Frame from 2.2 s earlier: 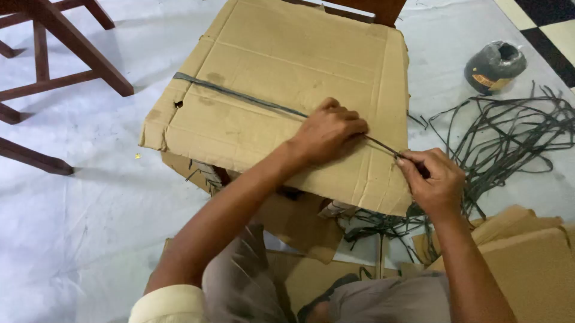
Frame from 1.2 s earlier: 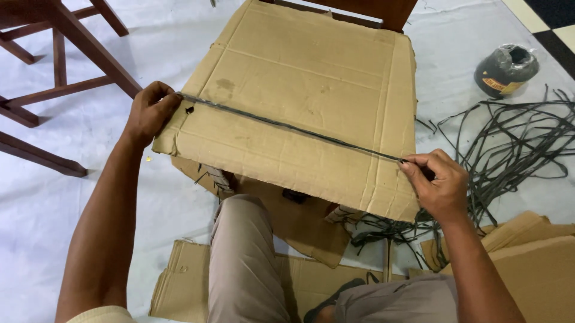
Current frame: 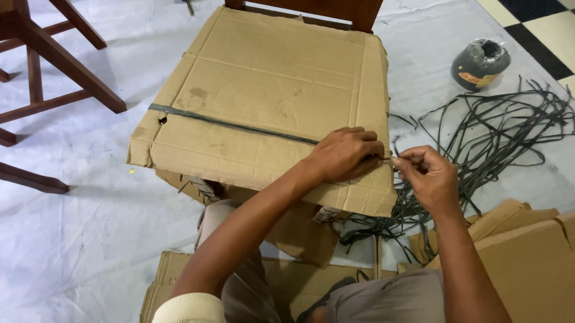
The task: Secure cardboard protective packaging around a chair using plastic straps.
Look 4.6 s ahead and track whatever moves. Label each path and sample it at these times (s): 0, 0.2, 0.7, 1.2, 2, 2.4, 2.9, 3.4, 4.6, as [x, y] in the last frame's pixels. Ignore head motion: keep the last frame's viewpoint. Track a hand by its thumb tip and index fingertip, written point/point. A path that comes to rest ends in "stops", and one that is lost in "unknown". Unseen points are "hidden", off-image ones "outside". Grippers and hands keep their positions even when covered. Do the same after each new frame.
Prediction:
left hand: [379, 163]/[376, 157] [381, 158]/[381, 151] [381, 158]/[395, 147] [394, 168]/[403, 160] [393, 171]/[396, 165] [390, 165]/[385, 159] [391, 162]/[388, 155] [392, 162]/[388, 154] [393, 173]/[401, 161]
right hand: [397, 159]/[400, 157] [396, 161]/[396, 153] [399, 161]/[394, 164] [405, 159]/[397, 159] [406, 163]/[406, 160] [399, 164]/[399, 159] [395, 166]/[387, 171] [402, 169]/[387, 170] [398, 149]/[409, 151]

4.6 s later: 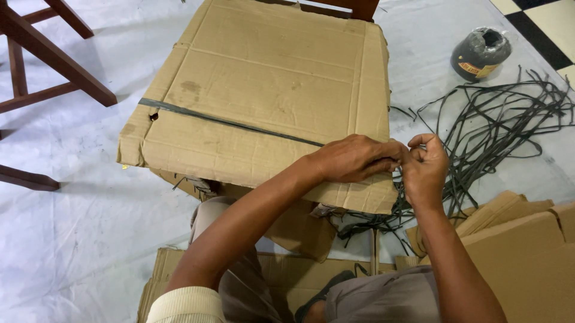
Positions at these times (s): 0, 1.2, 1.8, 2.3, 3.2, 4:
left hand: [394, 168]/[402, 156] [384, 169]/[387, 161] [403, 165]/[401, 150] [395, 162]/[394, 154] [389, 159]/[385, 152] [394, 162]/[384, 156]
right hand: [398, 144]/[410, 146] [387, 153]/[386, 148] [393, 159]/[389, 151] [398, 159]/[396, 154] [401, 166]/[395, 164] [398, 161]/[392, 169]

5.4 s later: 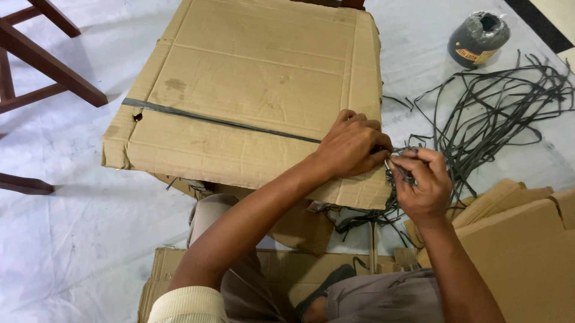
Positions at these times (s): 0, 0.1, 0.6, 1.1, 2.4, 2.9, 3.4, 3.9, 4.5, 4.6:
right hand: [390, 163]/[396, 158] [391, 163]/[397, 158] [390, 159]/[394, 154] [396, 152]/[394, 148] [392, 157]/[393, 159] [396, 157]/[386, 157] [400, 155]/[394, 158] [397, 163]/[393, 159] [391, 170]/[387, 165] [391, 170]/[386, 165]

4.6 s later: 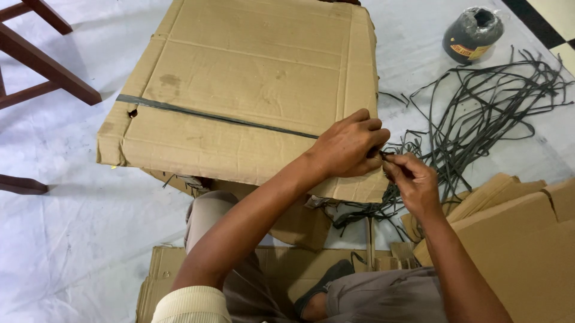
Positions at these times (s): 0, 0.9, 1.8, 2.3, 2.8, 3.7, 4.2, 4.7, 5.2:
dark plastic strap: hidden hidden hidden hidden hidden [379, 212] [394, 189] [355, 202] [339, 213]
left hand: [376, 157]/[371, 148] [387, 163]/[379, 153] [344, 230]/[343, 225] [338, 233]/[341, 219] [340, 236]/[341, 224] [332, 238]/[335, 227] [340, 228]/[343, 218] [350, 217]/[350, 203] [336, 208]/[335, 206]
right hand: [388, 165]/[383, 160] [390, 163]/[386, 155] [392, 203]/[392, 195] [374, 225]/[377, 214] [370, 224]/[379, 213] [389, 210]/[394, 203] [398, 191]/[399, 185] [364, 207]/[364, 203] [339, 218]/[342, 213]

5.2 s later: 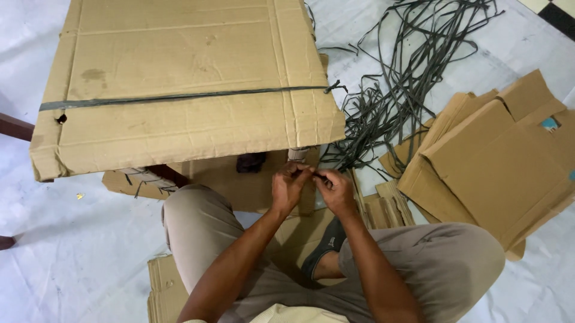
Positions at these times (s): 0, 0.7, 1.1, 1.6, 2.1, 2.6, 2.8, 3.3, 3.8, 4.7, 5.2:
dark plastic strap: [314, 174] [319, 183] [316, 182] [305, 176] [304, 179] [305, 176] [305, 177] [305, 177] [313, 178] [223, 211] [166, 212]
left hand: [309, 169]/[308, 168] [319, 178]/[318, 174] [309, 202]/[306, 190] [315, 206]/[313, 195] [315, 207]/[315, 195] [315, 205]/[315, 191] [315, 204]/[314, 192] [315, 202]/[314, 191] [312, 180]/[311, 179] [159, 182]/[168, 179] [89, 171]/[91, 170]
right hand: [316, 179]/[318, 174] [316, 193]/[316, 188] [329, 185]/[327, 180] [375, 174]/[378, 170] [380, 185]/[383, 177] [386, 180]/[386, 177] [388, 180]/[390, 174] [365, 174]/[365, 169] [319, 186]/[319, 185] [252, 211]/[254, 212] [227, 156]/[233, 153]

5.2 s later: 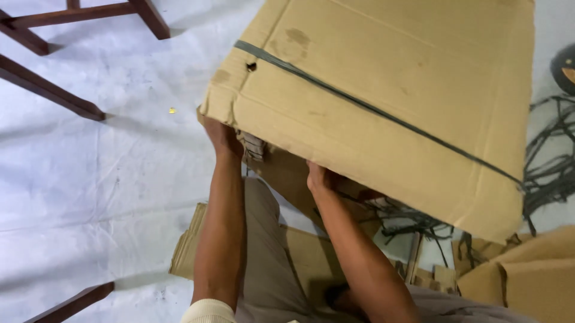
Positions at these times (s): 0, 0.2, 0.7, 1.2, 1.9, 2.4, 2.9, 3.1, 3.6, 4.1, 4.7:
dark plastic strap: [246, 169] [245, 170] [245, 175] [195, 121] [308, 191] [310, 190] [304, 185] [311, 191] [307, 190] [286, 177] [295, 171]
left hand: [217, 101]/[215, 99] [215, 100]/[216, 90] [225, 103]/[217, 88] [170, 118]/[200, 122] [354, 202]/[345, 207] [366, 192]/[363, 193] [339, 171]/[341, 168] [355, 181]/[354, 192] [359, 188]/[358, 189] [334, 165]/[333, 156] [373, 164]/[384, 154]
right hand: [319, 147]/[322, 145] [307, 136]/[312, 132] [293, 139]/[299, 129] [311, 166]/[303, 153] [389, 210]/[384, 198] [376, 214]/[375, 202] [392, 205]/[395, 194] [389, 205]/[393, 195] [392, 208]/[394, 193] [436, 221]/[430, 201] [450, 173]/[433, 161]

